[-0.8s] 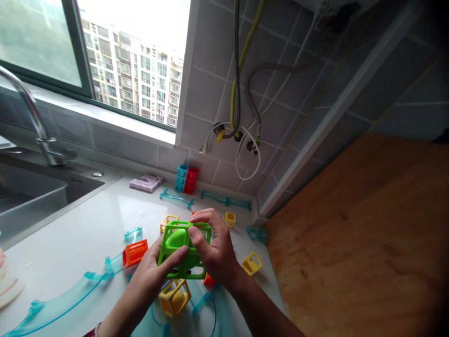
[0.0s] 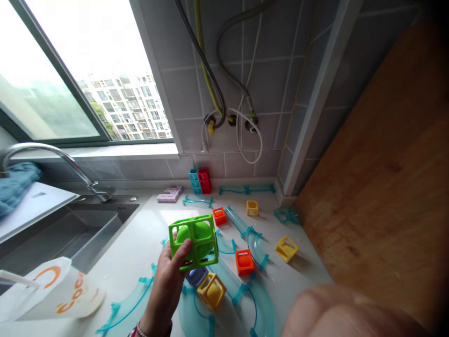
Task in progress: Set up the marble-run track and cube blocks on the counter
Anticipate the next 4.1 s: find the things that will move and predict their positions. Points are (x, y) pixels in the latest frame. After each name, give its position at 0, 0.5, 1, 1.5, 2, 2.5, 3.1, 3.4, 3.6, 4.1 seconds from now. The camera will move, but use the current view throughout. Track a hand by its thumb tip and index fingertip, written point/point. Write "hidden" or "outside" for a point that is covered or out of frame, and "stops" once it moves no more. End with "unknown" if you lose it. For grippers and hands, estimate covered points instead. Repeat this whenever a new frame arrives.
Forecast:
green double cube block: (194, 242) (192, 244) (183, 241) (171, 240) (176, 242) (169, 241) (161, 238) (173, 235) (176, 237) (184, 243)
long straight teal track: (247, 189) (247, 189) (247, 189) (244, 188) (246, 190) (245, 189) (253, 184) (312, 217) (313, 235) (302, 246)
left hand: (193, 237)/(191, 226) (192, 239)/(190, 228) (178, 239)/(181, 227) (152, 239)/(163, 226) (155, 239)/(167, 228) (146, 240)/(159, 229) (126, 249)/(146, 231) (130, 256)/(150, 235) (132, 261)/(154, 238) (147, 267)/(165, 239)

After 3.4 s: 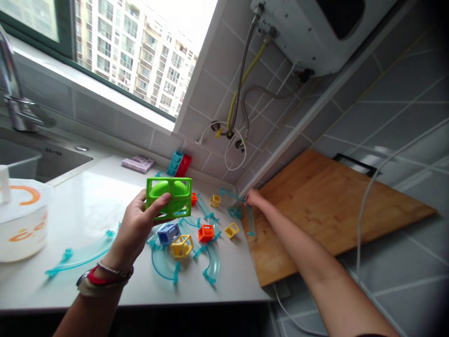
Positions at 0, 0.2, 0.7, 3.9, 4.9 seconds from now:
green double cube block: (169, 198) (173, 199) (176, 207) (193, 176) (193, 176)
long straight teal track: (250, 216) (247, 227) (242, 231) (244, 235) (244, 235)
left hand: (172, 195)/(169, 189) (178, 197)/(174, 192) (186, 204)/(178, 195) unknown
right hand: (240, 197)/(242, 193) (238, 208)/(240, 204) (232, 207)/(233, 205) (220, 192)/(219, 184) unknown

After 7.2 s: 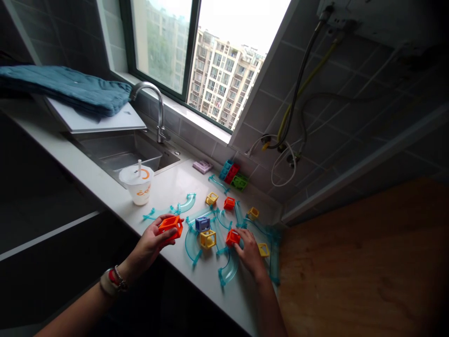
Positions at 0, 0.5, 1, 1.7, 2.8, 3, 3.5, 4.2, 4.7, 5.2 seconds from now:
orange cube block: (170, 227) (190, 238) (215, 262) (236, 260) (226, 247) (219, 248) (209, 241) (190, 218) (202, 217) (212, 216)
orange cube block: (233, 239) (241, 233) (243, 233) (254, 231) (260, 242) (255, 243) (243, 250) (203, 227) (222, 220) (237, 206)
left hand: (177, 228)/(174, 217) (197, 250)/(196, 231) (221, 277)/(219, 255) (246, 274)/(241, 254) (233, 255)/(232, 239) (227, 255)/(227, 238) (214, 246)/(217, 228) (198, 226)/(198, 210) (210, 228)/(209, 210) (222, 225)/(218, 213)
right hand: (237, 242)/(233, 228) (242, 237)/(245, 226) (245, 230)/(243, 224) (260, 228)/(256, 224) (267, 240)/(265, 235) (263, 240)/(260, 236) (243, 256)/(252, 238) (205, 236)/(215, 220) (225, 228)/(231, 213) (247, 206)/(245, 199)

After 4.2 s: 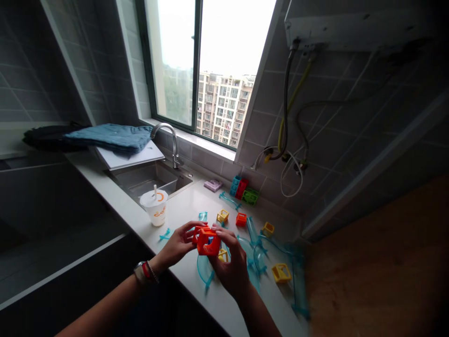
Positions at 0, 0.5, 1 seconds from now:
orange cube block: (199, 235) (212, 234) (222, 232)
orange cube block: (209, 242) (230, 236) (245, 221)
left hand: (205, 243)/(207, 227) (217, 245)/(216, 226) (228, 240)/(225, 229)
right hand: (210, 252)/(217, 234) (230, 243)/(237, 228) (249, 220)/(249, 212)

